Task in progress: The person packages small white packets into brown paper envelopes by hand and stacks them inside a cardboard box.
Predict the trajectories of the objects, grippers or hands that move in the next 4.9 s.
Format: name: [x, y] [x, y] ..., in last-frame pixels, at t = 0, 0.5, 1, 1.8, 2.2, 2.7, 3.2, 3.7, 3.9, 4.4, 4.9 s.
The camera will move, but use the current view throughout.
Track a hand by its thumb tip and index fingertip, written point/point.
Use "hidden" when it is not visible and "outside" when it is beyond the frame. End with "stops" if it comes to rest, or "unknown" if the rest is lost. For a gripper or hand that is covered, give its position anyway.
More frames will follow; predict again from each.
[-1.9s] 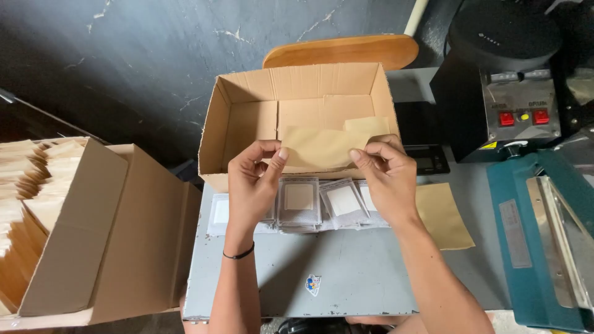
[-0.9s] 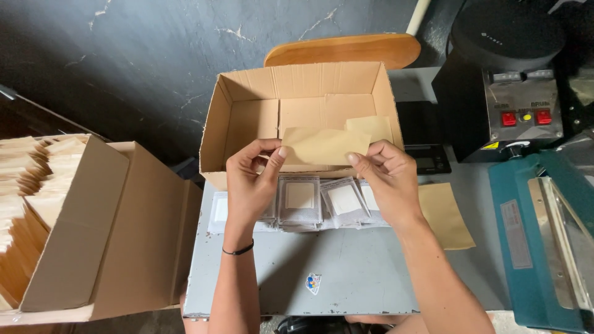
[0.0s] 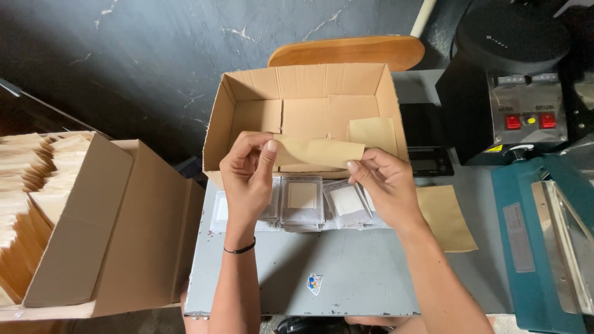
brown paper envelope: [317, 152] [284, 160] [284, 157] [262, 152] [255, 151] [252, 151] [242, 149] [248, 149] [253, 150] [263, 151] [266, 151]
small white packet: [302, 199] [302, 199] [302, 199] [302, 199] [302, 199] [301, 195] [315, 167] [315, 174] [315, 179] [316, 184] [317, 186]
left hand: [274, 141]/[280, 141] [274, 139]/[292, 128] [284, 143]/[305, 129] [263, 142]/[279, 124] [255, 140]/[272, 122] [253, 141]/[268, 123] [239, 139]/[256, 120] [249, 140]/[260, 117] [256, 141]/[264, 118] [269, 144]/[275, 120] [271, 144]/[278, 120]
right hand: [352, 165]/[350, 169] [301, 198]/[309, 189] [300, 202]/[303, 188] [302, 206]/[328, 181] [290, 210]/[324, 179] [299, 197]/[320, 170] [321, 158]/[320, 155] [322, 166]/[323, 151] [324, 173]/[326, 156] [322, 178]/[323, 160] [322, 180]/[321, 162]

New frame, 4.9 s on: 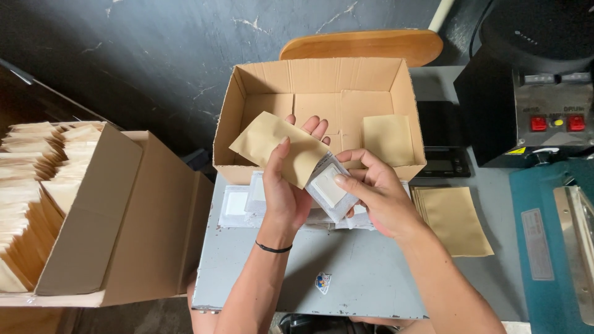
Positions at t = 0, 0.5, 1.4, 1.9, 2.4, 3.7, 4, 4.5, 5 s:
brown paper envelope: [280, 148] [290, 149] [302, 147] [334, 143] [293, 156] stops
small white packet: [332, 186] [333, 188] [338, 188] [386, 168] [324, 185] [323, 190] [325, 189] [329, 190] [317, 190]
left hand: [286, 142]/[293, 117] [298, 144]/[307, 116] [321, 154]/[323, 112] [324, 152]/[317, 119] [280, 141]/[265, 123] [285, 138]/[272, 117] [288, 140]/[275, 118] [292, 141]/[274, 116] [284, 139]/[281, 117]
right hand: [337, 180]/[336, 162] [339, 180]/[341, 158] [346, 175]/[355, 157] [364, 164]/[372, 155] [346, 177]/[333, 180] [348, 181]/[329, 183] [350, 179]/[331, 180] [354, 177]/[335, 178] [333, 183]/[322, 185]

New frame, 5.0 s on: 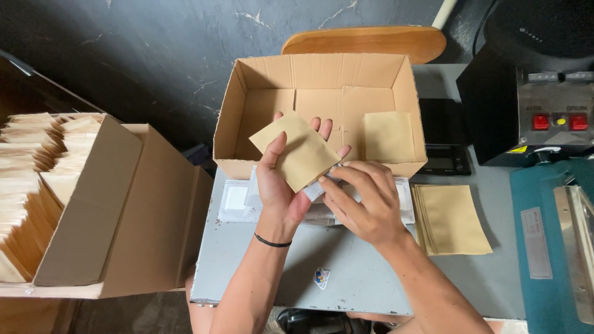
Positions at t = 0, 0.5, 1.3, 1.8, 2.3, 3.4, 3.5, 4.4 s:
brown paper envelope: [295, 150] [294, 151] [293, 151] [298, 151] [299, 152] [300, 151] [300, 151] [353, 116]
left hand: [284, 133]/[281, 111] [284, 134]/[284, 109] [285, 132]/[287, 108] [289, 135]/[291, 110] [294, 137]/[295, 109] [295, 138]/[294, 109] [296, 137]/[297, 108] [348, 158]/[345, 156]
right hand: [332, 178]/[321, 180] [324, 180]/[315, 174] [324, 183]/[316, 171] [327, 181]/[321, 170] [328, 178]/[330, 175] [332, 175]/[337, 171] [334, 175]/[337, 175] [360, 157]/[362, 165]

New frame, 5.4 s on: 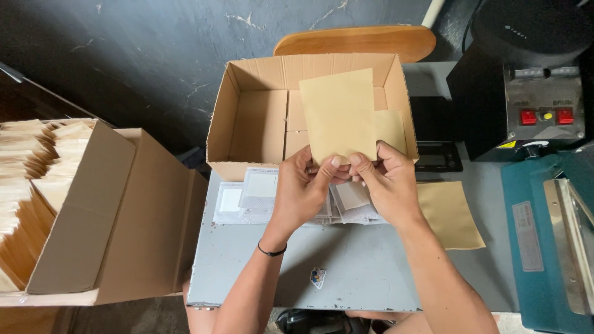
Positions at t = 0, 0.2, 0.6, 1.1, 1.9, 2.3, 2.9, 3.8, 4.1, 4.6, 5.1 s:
brown paper envelope: [339, 116] [334, 117] [333, 117] [332, 119] [346, 160] [351, 144] [352, 107] [387, 133] stops
left hand: [342, 156]/[341, 160] [348, 155]/[344, 157] [344, 158]/[341, 161] [344, 160]/[341, 162] [339, 156]/[334, 148] [343, 156]/[336, 158] [340, 108]/[330, 116] [368, 139]/[361, 123] [354, 136]/[357, 137] [361, 133]/[357, 122] [376, 183]/[388, 169]
right hand: [355, 154]/[357, 168] [356, 153]/[358, 167] [357, 152]/[359, 170] [354, 156]/[357, 165] [362, 153]/[367, 162] [367, 148]/[368, 152] [432, 123]/[435, 121] [425, 131]/[425, 128] [424, 132]/[424, 128] [427, 131]/[424, 129] [411, 146]/[413, 144]

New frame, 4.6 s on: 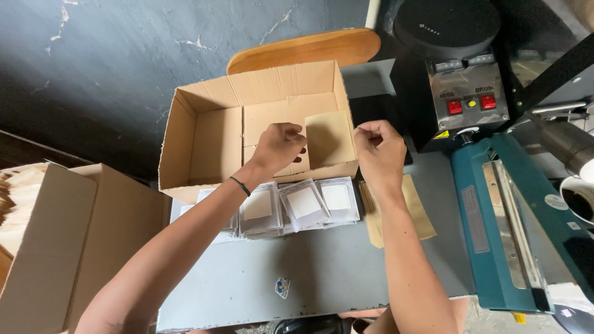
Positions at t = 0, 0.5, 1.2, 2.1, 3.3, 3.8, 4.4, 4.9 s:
brown paper envelope: [409, 210] [409, 210] [409, 210] [397, 211] [266, 150] [260, 156] [253, 151] [252, 148]
left hand: [302, 143]/[301, 131] [291, 196]/[300, 180] [378, 268]/[387, 240] [374, 270]/[382, 243] [256, 158]/[261, 156] [263, 178]/[261, 168] stops
right hand: [357, 134]/[356, 131] [346, 150]/[348, 147] [393, 219]/[422, 202] [414, 219]/[422, 214] [268, 158]/[261, 150] [270, 174]/[264, 165] [271, 185]/[272, 170] [277, 178]/[270, 169]

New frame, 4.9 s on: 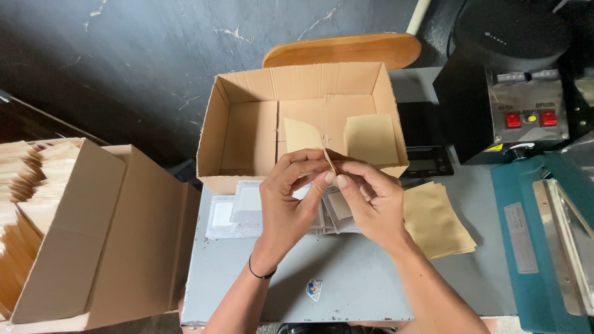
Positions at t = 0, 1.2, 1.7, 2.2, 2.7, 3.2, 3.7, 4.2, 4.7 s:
brown paper envelope: [309, 144] [307, 146] [315, 154] [320, 160] [334, 152] [324, 152] [329, 150] [294, 168] [284, 168]
left hand: [332, 173]/[329, 166] [331, 178]/[332, 178] [277, 151]/[278, 153] [278, 157]/[283, 160] [293, 166]/[292, 168] [284, 164]/[283, 169] [265, 151]/[268, 156] [279, 150]/[286, 131] [269, 154]/[265, 132]
right hand: [341, 178]/[334, 167] [343, 176]/[341, 175] [361, 161]/[351, 160] [357, 159]/[359, 172] [374, 152]/[371, 161] [349, 165]/[355, 179] [348, 162]/[361, 176] [326, 175]/[332, 182] [310, 191]/[310, 193]

